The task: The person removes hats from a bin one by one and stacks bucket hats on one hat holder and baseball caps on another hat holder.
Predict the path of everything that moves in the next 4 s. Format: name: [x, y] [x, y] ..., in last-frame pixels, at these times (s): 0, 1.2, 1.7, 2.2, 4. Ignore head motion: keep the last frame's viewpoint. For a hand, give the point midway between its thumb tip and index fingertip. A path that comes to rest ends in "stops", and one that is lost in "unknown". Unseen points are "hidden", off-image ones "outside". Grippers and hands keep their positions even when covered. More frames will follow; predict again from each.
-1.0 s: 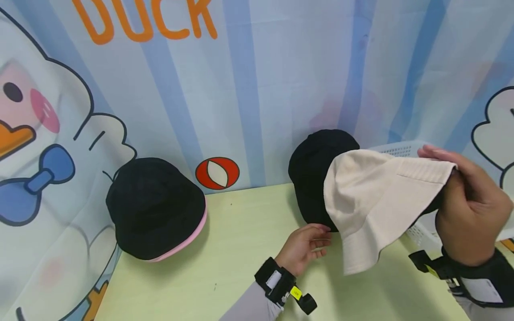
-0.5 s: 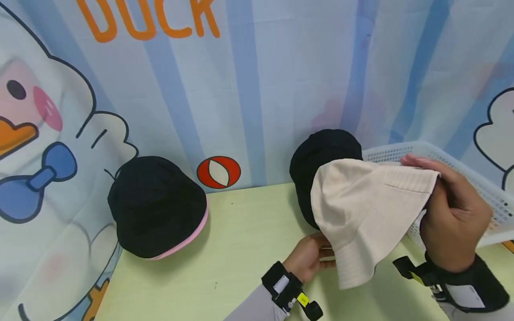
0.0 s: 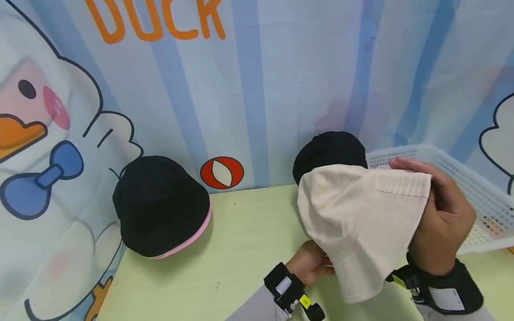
cream bucket hat: [358, 219] [350, 219] [348, 213] [347, 208] [289, 201]
left hand: [328, 236] [309, 228] [298, 221] [287, 208] [232, 177]
right hand: [398, 169] [392, 174] [400, 172] [401, 172] [345, 177]

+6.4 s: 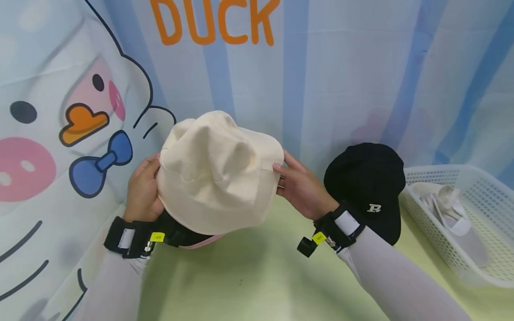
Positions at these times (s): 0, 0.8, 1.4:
cream bucket hat: [217, 173] [191, 159] [185, 152]
left hand: [172, 152] [147, 144] [148, 139]
right hand: [270, 154] [244, 141] [238, 136]

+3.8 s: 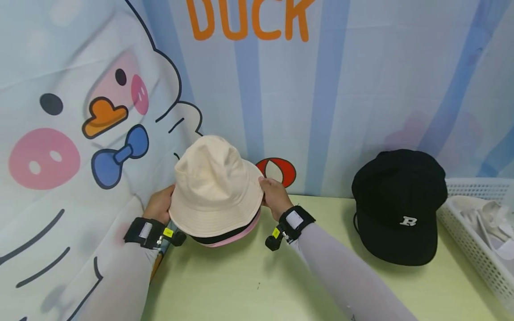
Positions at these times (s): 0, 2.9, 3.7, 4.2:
right hand: [257, 180] [256, 191] [265, 197] [271, 204]

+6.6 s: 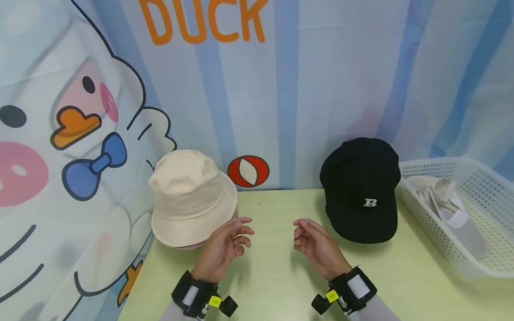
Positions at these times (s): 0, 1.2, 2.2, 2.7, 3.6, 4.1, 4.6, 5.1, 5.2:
white Colorado baseball cap: [445, 208] [445, 208] [445, 208] [445, 208] [445, 208] [445, 208] [439, 191] stops
left hand: [247, 216] [282, 198] [293, 204] [295, 206] [296, 207] stops
right hand: [294, 218] [349, 210] [408, 197] [434, 190] [428, 193] [421, 199] [425, 198] [433, 198] [434, 198]

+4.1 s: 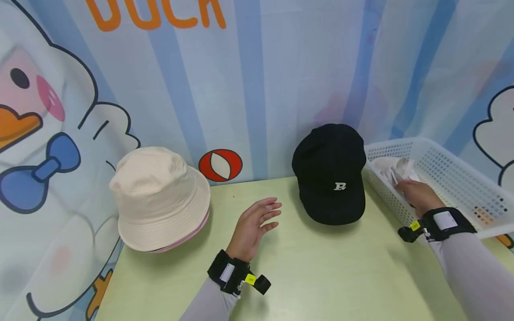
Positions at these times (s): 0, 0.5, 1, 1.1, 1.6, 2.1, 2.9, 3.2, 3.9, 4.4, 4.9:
white Colorado baseball cap: [396, 172] [398, 172] [398, 172] [399, 171] [398, 171] [401, 170] [405, 165] [407, 160] [409, 160] [402, 158] [396, 162]
right hand: [385, 181] [388, 179] [395, 179] [396, 178] [403, 174] [406, 173] [408, 168] [412, 169] [414, 171] [409, 171] [407, 174]

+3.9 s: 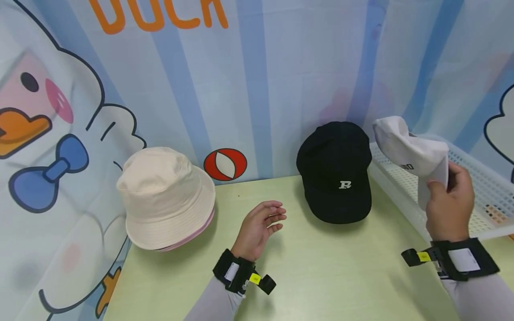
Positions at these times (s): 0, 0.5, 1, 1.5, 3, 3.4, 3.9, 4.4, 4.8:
white Colorado baseball cap: [414, 156] [410, 154] [406, 157] [403, 164] [324, 186] [313, 191] [313, 189] stops
right hand: [421, 169] [417, 169] [414, 172] [413, 177] [345, 191] [335, 192] [335, 190] [333, 192] [333, 197]

